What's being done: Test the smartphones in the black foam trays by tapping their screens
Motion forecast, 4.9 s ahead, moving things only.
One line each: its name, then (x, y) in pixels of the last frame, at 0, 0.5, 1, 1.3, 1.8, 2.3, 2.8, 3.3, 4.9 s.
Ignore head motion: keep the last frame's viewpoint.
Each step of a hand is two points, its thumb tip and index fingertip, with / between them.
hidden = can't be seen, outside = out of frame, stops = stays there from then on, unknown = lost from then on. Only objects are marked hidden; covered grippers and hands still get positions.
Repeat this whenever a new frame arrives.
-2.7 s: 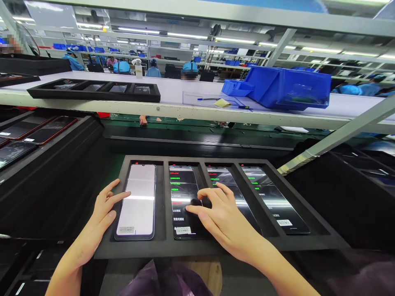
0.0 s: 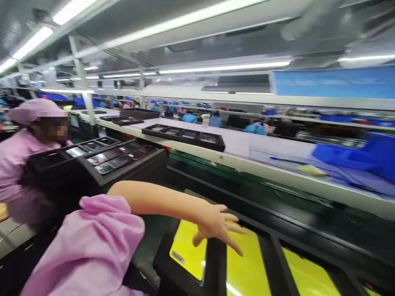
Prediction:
left hand: (195, 240)/(241, 253) (195, 237)/(240, 251) (193, 239)/(239, 249) (195, 235)/(241, 245) (184, 220)/(188, 205) unknown

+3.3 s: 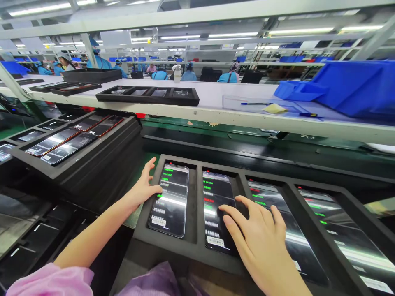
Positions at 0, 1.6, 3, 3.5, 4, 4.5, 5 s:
left hand: (161, 189)/(154, 159) (162, 179)/(152, 163) unknown
right hand: (227, 220)/(219, 210) (320, 247)/(286, 230) outside outside/(387, 269) outside/(386, 275) outside/(377, 277) outside/(285, 260)

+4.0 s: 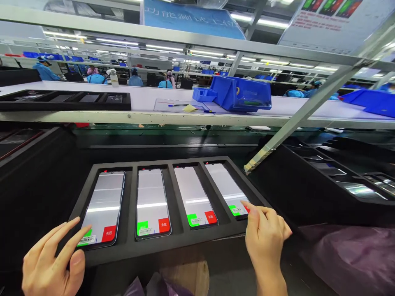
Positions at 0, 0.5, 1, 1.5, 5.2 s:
left hand: (79, 248)/(88, 223) (77, 249)/(86, 224) (76, 250)/(84, 224) (45, 263)/(81, 229) unknown
right hand: (251, 211)/(238, 202) (247, 214)/(236, 205) (206, 233)/(193, 219) (144, 240)/(139, 222) (235, 196)/(219, 197)

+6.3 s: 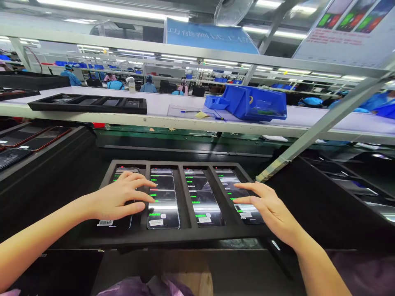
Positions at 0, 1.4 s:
left hand: (142, 205)/(153, 207) (105, 199)/(105, 173)
right hand: (251, 199)/(233, 203) (171, 203)/(159, 199)

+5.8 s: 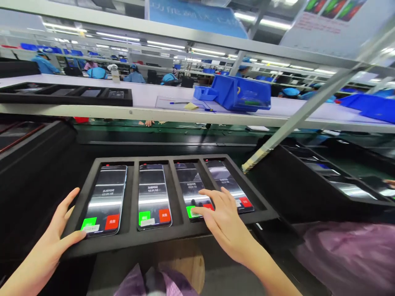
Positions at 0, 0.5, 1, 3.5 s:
left hand: (94, 219)/(78, 188) (84, 214)/(79, 188) (86, 220)/(80, 187) (90, 208)/(80, 184)
right hand: (205, 213)/(188, 210) (154, 215)/(141, 210) (159, 211)/(146, 203) (208, 214)/(193, 210)

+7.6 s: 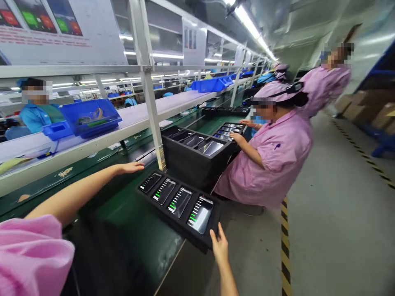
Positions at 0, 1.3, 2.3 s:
black foam tray with four smartphones: (177, 201) outside outside

